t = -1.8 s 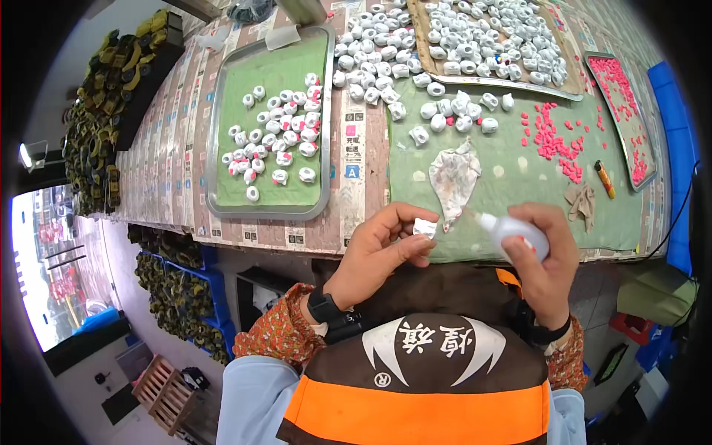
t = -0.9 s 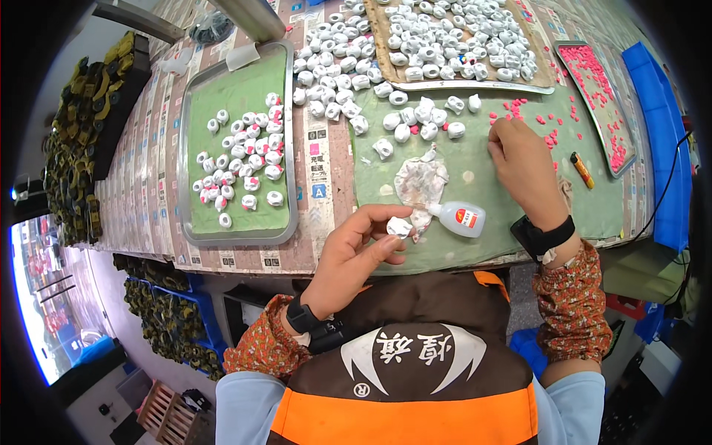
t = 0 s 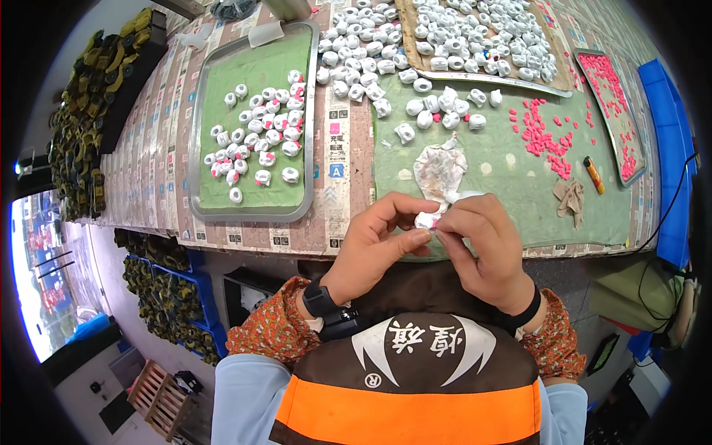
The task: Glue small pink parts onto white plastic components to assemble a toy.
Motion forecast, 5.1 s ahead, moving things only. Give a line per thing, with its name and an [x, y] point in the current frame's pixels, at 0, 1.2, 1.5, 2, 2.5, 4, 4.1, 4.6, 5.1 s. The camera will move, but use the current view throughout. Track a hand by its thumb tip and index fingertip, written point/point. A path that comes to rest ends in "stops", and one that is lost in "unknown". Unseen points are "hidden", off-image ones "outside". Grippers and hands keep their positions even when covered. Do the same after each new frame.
translucent glue bottle: [464, 197] [464, 197] [464, 197] [464, 197] [464, 197] [468, 206] [464, 206] [497, 211] [501, 267]
white plastic toy component: [426, 220] [417, 221] [431, 233] [431, 240] [426, 236] hidden hidden hidden hidden
white plastic toy component: hidden hidden hidden hidden hidden hidden hidden [353, 118] [406, 200]
small pink plastic part: [435, 226] [426, 217] [440, 235] [439, 241] [433, 239] hidden hidden hidden hidden
left hand: [425, 234]/[433, 206] [418, 236]/[417, 209] [425, 249]/[432, 221] [425, 252]/[434, 227] [422, 247]/[428, 223] [347, 96]/[341, 90] [358, 91]/[349, 87] [354, 125]/[348, 109] [407, 213]/[410, 186]
right hand: [445, 233]/[446, 221] [452, 256]/[431, 224] [454, 247]/[452, 235] [448, 244]/[453, 231] [445, 248]/[445, 234] [478, 220]/[472, 183] [475, 221]/[465, 184] [492, 225]/[492, 184] [471, 272]/[494, 242]

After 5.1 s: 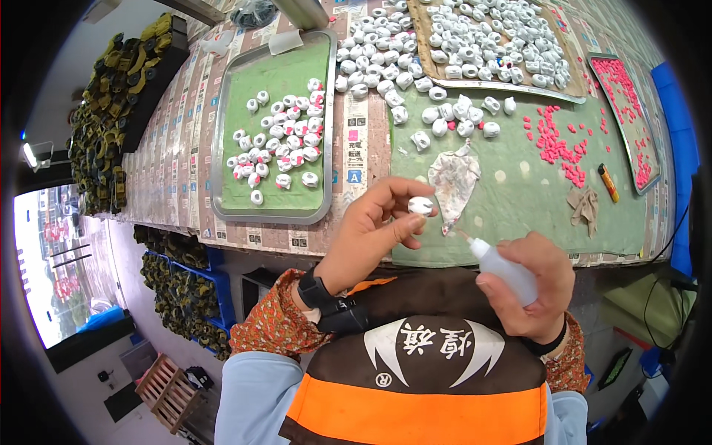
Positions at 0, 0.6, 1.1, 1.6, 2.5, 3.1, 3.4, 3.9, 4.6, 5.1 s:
translucent glue bottle: [506, 273] [484, 273] [505, 219] [493, 204] [493, 204] [493, 204] [493, 204] [490, 220] [481, 207] [508, 218]
white plastic toy component: [421, 206] [428, 230] [424, 227] [435, 220] [438, 212] [442, 233] [439, 233] [313, 181] [293, 190] [293, 190]
small pink plastic part: hidden hidden hidden hidden [453, 220] [449, 237] [445, 236] [317, 182] [304, 190] [295, 195]
left hand: [421, 219]/[425, 193] [426, 243]/[431, 219] [418, 233]/[431, 214] [430, 228]/[438, 203] [434, 222]/[439, 198] [439, 243]/[444, 219] [434, 245]/[444, 220] [313, 194]/[311, 177] [413, 115]/[394, 105] [404, 165]/[406, 145]
right hand: [480, 278]/[502, 248] [467, 278]/[481, 254] [496, 221]/[501, 204] [544, 148]/[547, 143] [465, 223]/[469, 210] [455, 238]/[458, 228] [450, 237]/[451, 230] [480, 222]/[482, 212] [489, 225]/[482, 188] [504, 233]/[503, 187]

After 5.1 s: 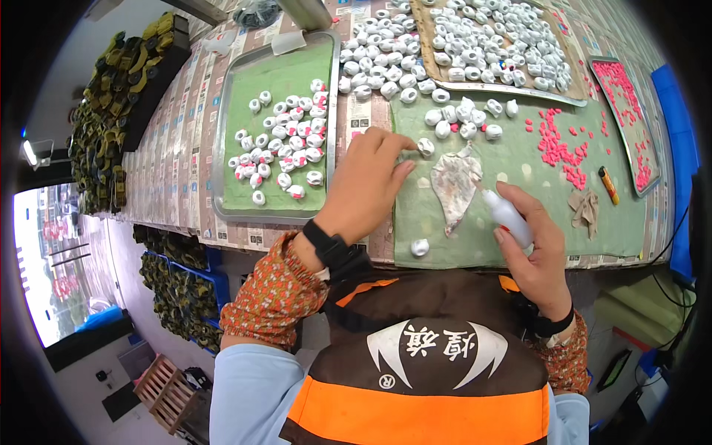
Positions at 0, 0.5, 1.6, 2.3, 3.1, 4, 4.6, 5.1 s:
translucent glue bottle: [510, 219] [506, 229] [474, 235] [495, 277] [508, 247] [489, 208] stops
white plastic toy component: [419, 247] [426, 252] [434, 234] [423, 222] [423, 230] [438, 218] [431, 218] [435, 212]
small pink plastic part: hidden hidden hidden hidden hidden hidden [523, 153] [494, 184]
left hand: [407, 167]/[409, 147] [421, 261]/[429, 239] [431, 238]/[441, 226] [419, 231]/[426, 211] [418, 235]/[431, 219] [432, 226]/[442, 206] [426, 223]/[437, 206] [429, 219]/[435, 199]
right hand: [506, 235]/[505, 189] [500, 242]/[501, 197] [466, 250]/[466, 203] [476, 280]/[490, 263] [500, 245]/[511, 225] [532, 128]/[535, 125] [537, 147]/[536, 143] [522, 167]/[526, 160]

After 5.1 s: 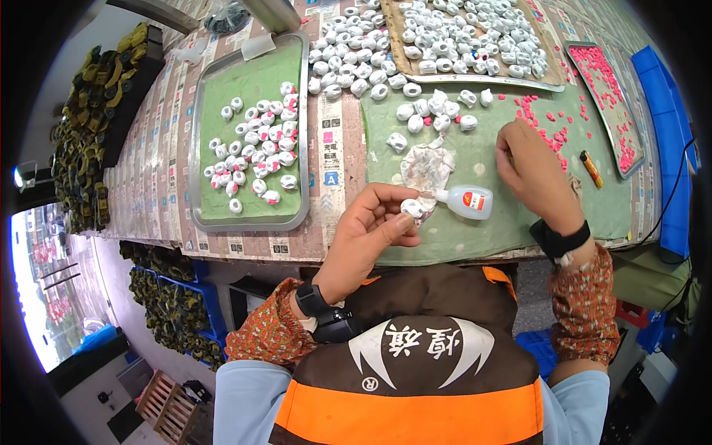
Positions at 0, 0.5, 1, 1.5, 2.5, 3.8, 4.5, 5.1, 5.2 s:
translucent glue bottle: [468, 201] [468, 201] [468, 201] [468, 201] [468, 201] [460, 201] [504, 233] [480, 268] [480, 268]
white plastic toy component: [412, 208] [421, 214] [424, 223] [424, 224] [413, 220] hidden [274, 174] stops
white plastic toy component: hidden hidden hidden hidden hidden hidden [392, 174] [408, 220] [408, 221]
small pink plastic part: [471, 175] [428, 221] [434, 228] [433, 229] [417, 223] hidden hidden hidden hidden
left hand: [406, 216]/[411, 195] [418, 224]/[420, 202] [421, 237]/[421, 209] [420, 238]/[423, 209] [404, 223]/[416, 205] [351, 102]/[348, 89] [390, 181]/[402, 161] [406, 233]/[414, 208] [406, 234]/[414, 210]
right hand: [500, 156]/[504, 148] [438, 226]/[444, 214] [443, 232]/[446, 223] [444, 237]/[447, 229] [430, 238]/[430, 217] [472, 217]/[460, 184] [487, 248]/[500, 204] [458, 270]/[474, 244] [459, 270]/[473, 243]

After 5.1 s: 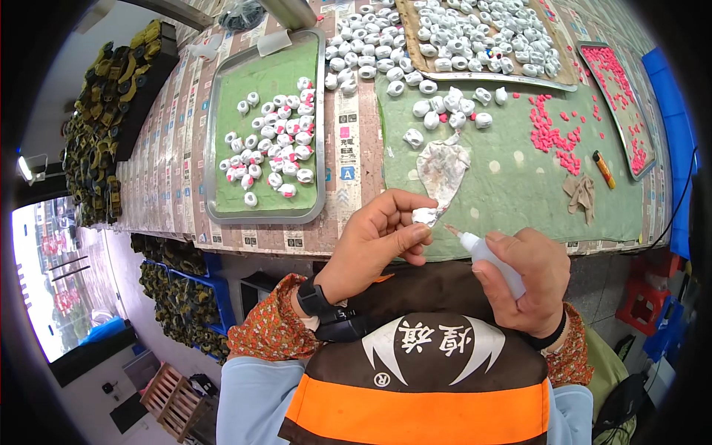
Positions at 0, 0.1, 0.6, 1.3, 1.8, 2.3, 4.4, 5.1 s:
translucent glue bottle: [495, 264] [495, 263] [518, 232] [486, 192] [486, 192] [486, 192] [481, 193] [518, 213]
white plastic toy component: [424, 216] [424, 217] [417, 218] [427, 208] [424, 208] [430, 200] hidden [305, 188]
white plastic toy component: [413, 138] [413, 138] [413, 138] [413, 138] [413, 138] [413, 138] [413, 138] [415, 153]
left hand: [422, 228]/[430, 203] [421, 229]/[430, 206] [413, 225]/[426, 209] [419, 218]/[426, 196] [419, 218]/[426, 196] [423, 211]/[430, 189] [383, 149]/[389, 130] [413, 167]/[422, 143]
right hand: [473, 266]/[490, 239] [473, 266]/[489, 238] [497, 230]/[514, 203] [549, 137]/[553, 132] [544, 154]/[547, 147] [525, 155]/[529, 148] [493, 206]/[488, 178] [508, 224]/[512, 185]

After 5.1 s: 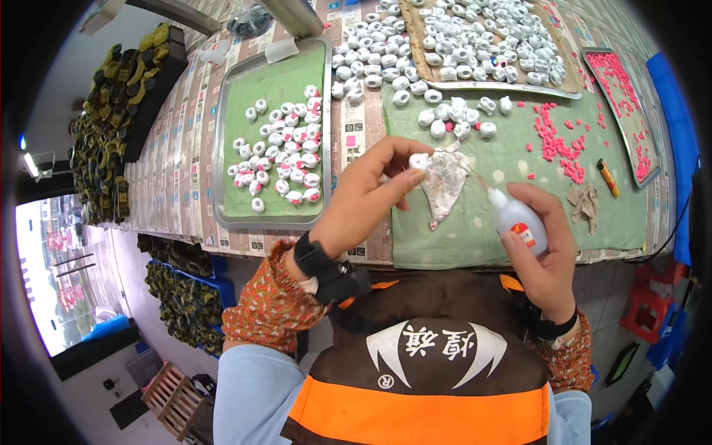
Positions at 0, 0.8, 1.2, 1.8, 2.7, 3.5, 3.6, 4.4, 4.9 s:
translucent glue bottle: [520, 224] [491, 268] [501, 217] [479, 203] [479, 203] [479, 203] [479, 203] [474, 209] [475, 213]
white plastic toy component: [419, 162] [430, 221] [419, 216] [435, 215] [441, 217] [436, 232] [438, 233] hidden hidden
left hand: [418, 176]/[427, 152] [429, 233]/[432, 207] [415, 223]/[423, 205] [432, 227]/[440, 203] [440, 232]/[441, 205] [436, 245]/[442, 219] [436, 246]/[442, 219] [330, 141]/[329, 123] [383, 87]/[372, 76]
right hand: [510, 234]/[515, 195] [475, 272]/[486, 247] [494, 216]/[498, 198] [546, 149]/[546, 143] [458, 230]/[466, 225] [449, 236]/[454, 228] [449, 235]/[453, 228] [492, 214]/[491, 198] [488, 227]/[479, 189]

